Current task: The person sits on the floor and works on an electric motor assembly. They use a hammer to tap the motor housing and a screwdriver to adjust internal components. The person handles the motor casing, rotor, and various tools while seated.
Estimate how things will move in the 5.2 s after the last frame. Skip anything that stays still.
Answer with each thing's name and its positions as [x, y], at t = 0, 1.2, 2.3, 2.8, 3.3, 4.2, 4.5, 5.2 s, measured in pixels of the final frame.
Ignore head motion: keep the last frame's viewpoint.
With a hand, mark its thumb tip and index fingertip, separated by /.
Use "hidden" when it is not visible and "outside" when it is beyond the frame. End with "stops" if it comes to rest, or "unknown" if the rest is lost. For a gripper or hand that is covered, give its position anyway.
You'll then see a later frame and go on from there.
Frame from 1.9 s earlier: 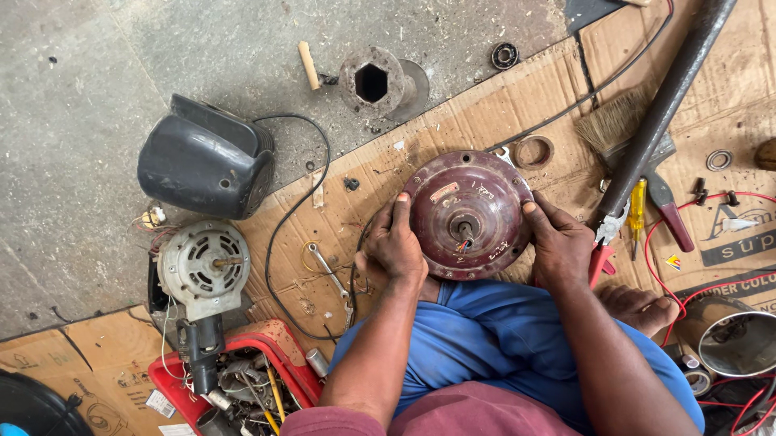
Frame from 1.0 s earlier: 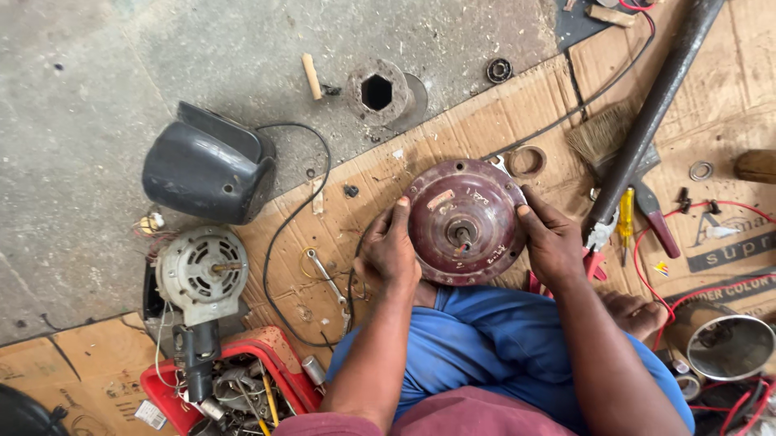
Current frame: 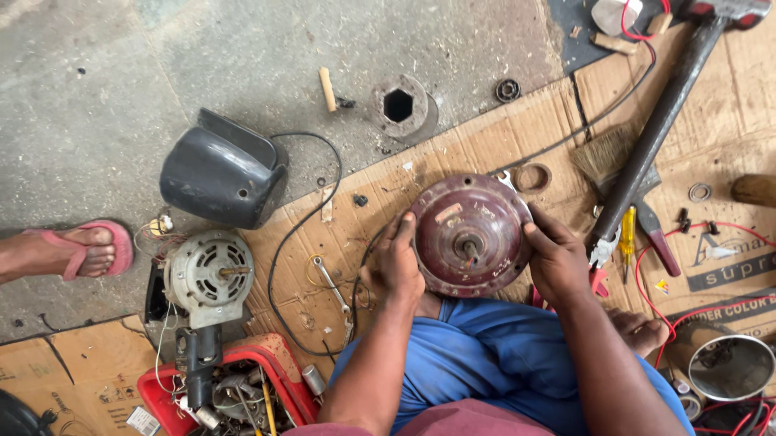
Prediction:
left hand: [406, 217]/[410, 207] [412, 210]/[413, 203] [412, 216]/[416, 206] [414, 217]/[415, 210] [415, 215]/[415, 206] [420, 210]/[420, 202] [426, 204]/[430, 202] [503, 251]/[425, 212]
right hand: [529, 227]/[525, 209] [701, 236]/[709, 225] [553, 261]/[556, 248] [508, 203]/[509, 189] [472, 182]/[470, 171] [474, 179]/[474, 168] [479, 175]/[482, 167] [570, 259]/[611, 268]

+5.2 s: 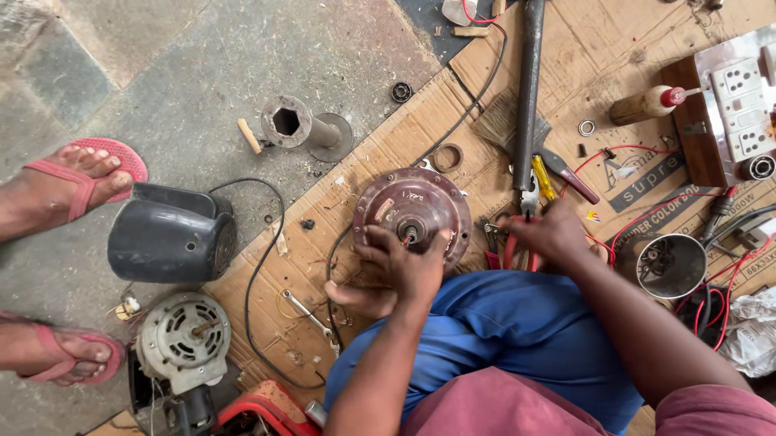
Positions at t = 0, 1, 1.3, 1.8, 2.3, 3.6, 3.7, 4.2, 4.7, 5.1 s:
red-handled pliers: [525, 230] [545, 262] [535, 281] [526, 261] [523, 202] [482, 195] stops
left hand: [447, 236]/[368, 225] [433, 247]/[380, 192] [431, 243]/[382, 190] [431, 243]/[377, 190] [434, 242]/[376, 192] [359, 246]/[358, 244] stops
right hand: [509, 226]/[546, 224] [549, 281]/[528, 241] [548, 298]/[510, 265] [548, 271]/[527, 258] [521, 230]/[519, 189] [455, 204]/[465, 201] stops

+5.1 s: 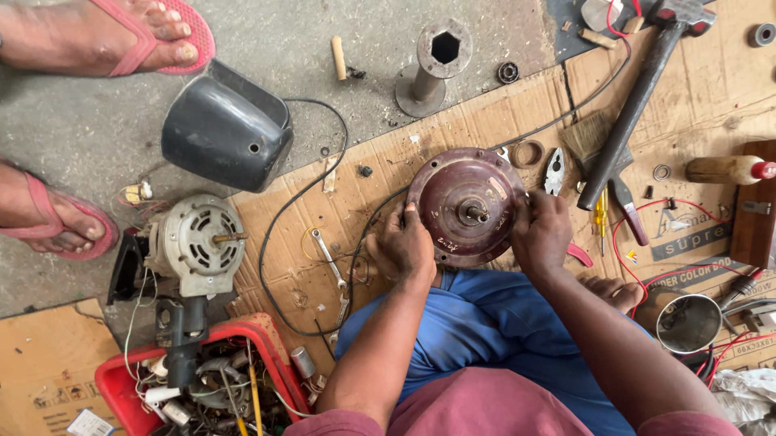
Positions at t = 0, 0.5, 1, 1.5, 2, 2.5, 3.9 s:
left hand: [409, 204]/[406, 201] [407, 206]/[400, 206] [413, 199]/[405, 204] [415, 201]/[400, 199] [483, 252]/[442, 168] [496, 233]/[435, 170] [497, 234]/[451, 159]
right hand: [520, 199]/[529, 200] [518, 198]/[526, 202] [522, 196]/[531, 203] [524, 198]/[532, 206] [653, 209]/[658, 199] [641, 204]/[642, 193] [531, 216]/[530, 208]

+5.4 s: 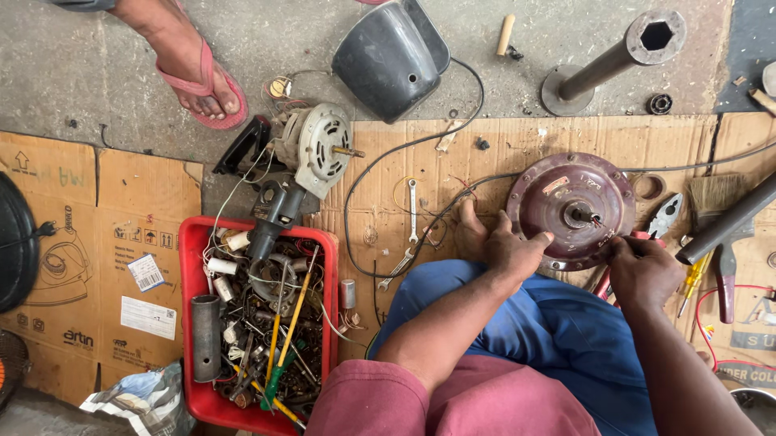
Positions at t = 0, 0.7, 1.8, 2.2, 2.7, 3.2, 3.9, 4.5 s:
maroon round fan motor housing: [571, 211] [571, 214] [573, 214] [572, 213] [569, 214] [567, 211] [592, 218] [585, 222]
left hand: [551, 237]/[500, 213] [552, 238]/[500, 215] [552, 238]/[500, 215] [551, 238]/[499, 214] [548, 238]/[497, 214] [548, 235]/[499, 209] [570, 244]/[536, 194] [596, 238]/[531, 181]
right hand: [616, 240]/[622, 243] [623, 235]/[631, 249] [628, 236]/[636, 251] [630, 235]/[636, 255] [618, 241]/[623, 248] [624, 237]/[618, 250] [684, 263]/[671, 274] outside

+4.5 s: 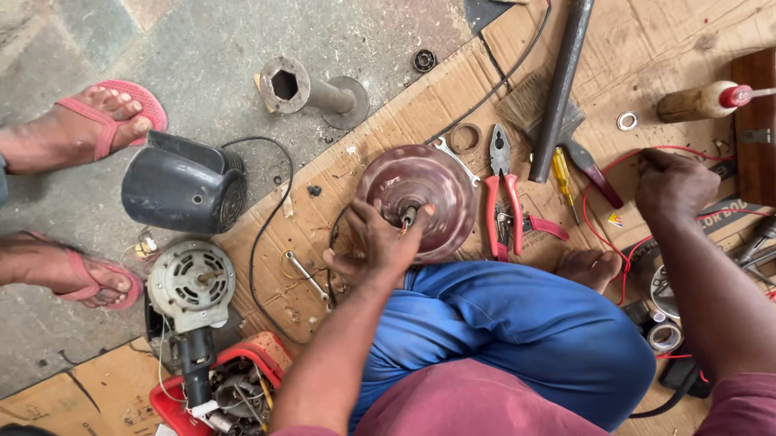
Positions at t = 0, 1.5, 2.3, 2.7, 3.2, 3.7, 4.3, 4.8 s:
maroon round fan motor housing: [416, 203] [421, 204] [425, 200] [424, 199] [424, 201] [422, 201] [417, 205] [430, 190]
left hand: [430, 213]/[355, 201] [385, 227]/[392, 218] [385, 223]/[391, 213] [385, 223]/[391, 213] [386, 223]/[391, 213] [386, 224]/[391, 214] [387, 225]/[393, 214] [402, 211]/[407, 201]
right hand: [648, 164]/[652, 155] [468, 237]/[468, 227] [472, 230]/[474, 223] [474, 228]/[476, 221] [467, 231]/[473, 222] [466, 233]/[473, 223] [466, 233]/[468, 226] [476, 228]/[490, 224]

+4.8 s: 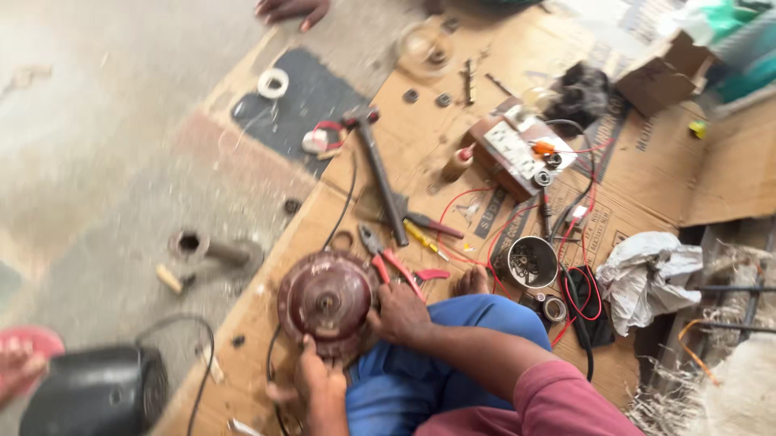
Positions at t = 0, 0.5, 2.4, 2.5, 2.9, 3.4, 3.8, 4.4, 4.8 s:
maroon round fan motor housing: [327, 303] [338, 295] hidden hidden [243, 408] [243, 408] [322, 297] [322, 311] [274, 323]
long yellow screwdriver with green handle: hidden hidden outside outside outside [268, 425] [475, 272] [472, 325] [400, 377]
left hand: [316, 336]/[317, 329] [303, 334]/[316, 333] outside outside outside outside [290, 309]/[273, 323] [315, 322]/[294, 326] [263, 336]/[210, 323]

